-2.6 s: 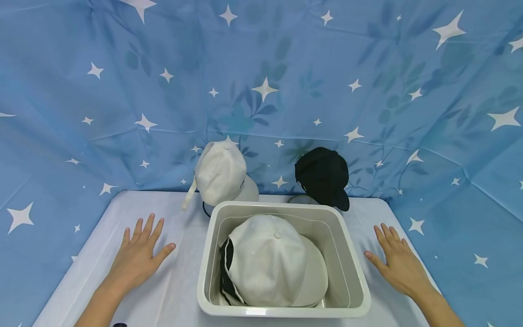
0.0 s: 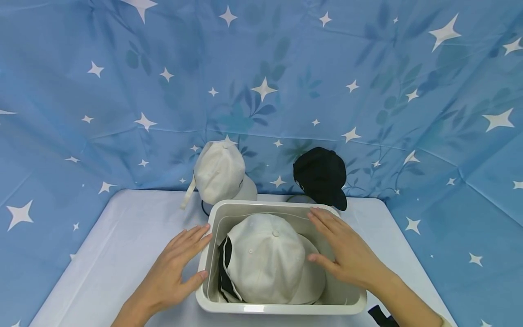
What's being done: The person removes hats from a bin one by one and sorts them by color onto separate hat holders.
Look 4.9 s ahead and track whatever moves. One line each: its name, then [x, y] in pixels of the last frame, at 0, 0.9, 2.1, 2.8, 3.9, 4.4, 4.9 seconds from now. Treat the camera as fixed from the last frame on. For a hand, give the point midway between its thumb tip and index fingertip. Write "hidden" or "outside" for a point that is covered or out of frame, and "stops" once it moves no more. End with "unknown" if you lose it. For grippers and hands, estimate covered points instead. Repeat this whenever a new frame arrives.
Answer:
white baseball cap: [271, 260] [271, 260] [271, 260] [270, 260] [275, 257] [278, 253] [280, 245]
right hand: [312, 235] [289, 238] [282, 242] [287, 246] [295, 237] [296, 227] [296, 212]

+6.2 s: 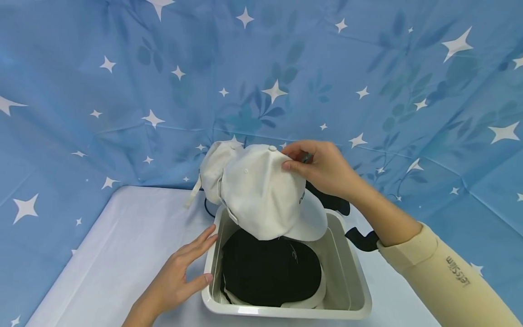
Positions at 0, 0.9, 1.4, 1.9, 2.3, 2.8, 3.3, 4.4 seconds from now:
white baseball cap: [269, 193] [259, 158] [245, 148] [237, 158] [231, 165] [229, 168] [226, 171] [226, 172]
right hand: [285, 164] [277, 125] [266, 117] [256, 130] [250, 139] [247, 142] [244, 150] [255, 155]

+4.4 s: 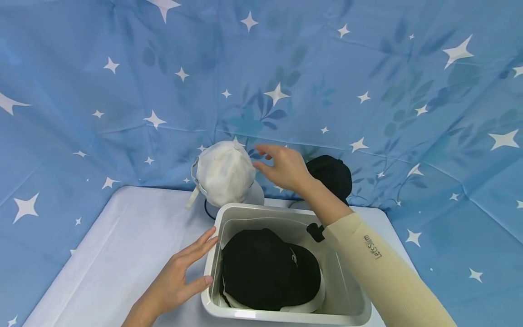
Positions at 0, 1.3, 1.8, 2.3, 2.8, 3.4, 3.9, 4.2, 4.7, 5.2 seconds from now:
right hand: [257, 157] [292, 183] [292, 201] [292, 219] [292, 240] [290, 251] [286, 253] [282, 259] stops

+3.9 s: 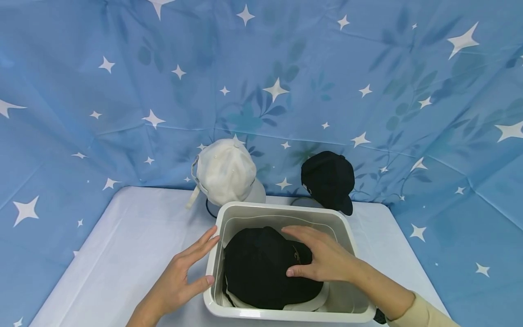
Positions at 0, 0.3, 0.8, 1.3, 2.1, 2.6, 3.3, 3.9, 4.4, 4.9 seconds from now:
black baseball cap: [270, 267] [270, 267] [270, 269] [271, 270] [272, 271] [274, 269] [282, 262] [287, 257] [290, 252] [294, 244]
right hand: [288, 252] [284, 257] [281, 259] [285, 257] [291, 257] [298, 253] [309, 246] [315, 239] [321, 233] [326, 224]

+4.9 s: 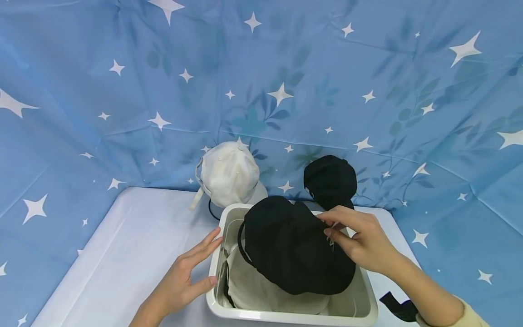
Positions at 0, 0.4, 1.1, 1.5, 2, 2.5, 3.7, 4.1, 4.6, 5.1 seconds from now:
black baseball cap: [297, 246] [308, 234] [336, 202] [351, 183] [356, 169] [353, 165] [342, 179] [339, 181] [334, 183] [332, 185]
right hand: [329, 227] [344, 214] [375, 187] [393, 168] [395, 149] [386, 145] [372, 163] [368, 166] [366, 169] [366, 172]

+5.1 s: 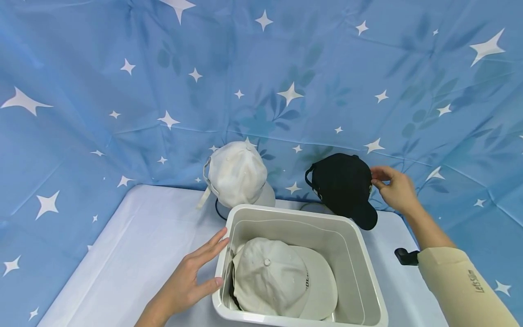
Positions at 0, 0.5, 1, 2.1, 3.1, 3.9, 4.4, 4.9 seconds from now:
right hand: [378, 175] [383, 167] [378, 172] [350, 202] [321, 230] [308, 241] [303, 246] [296, 254]

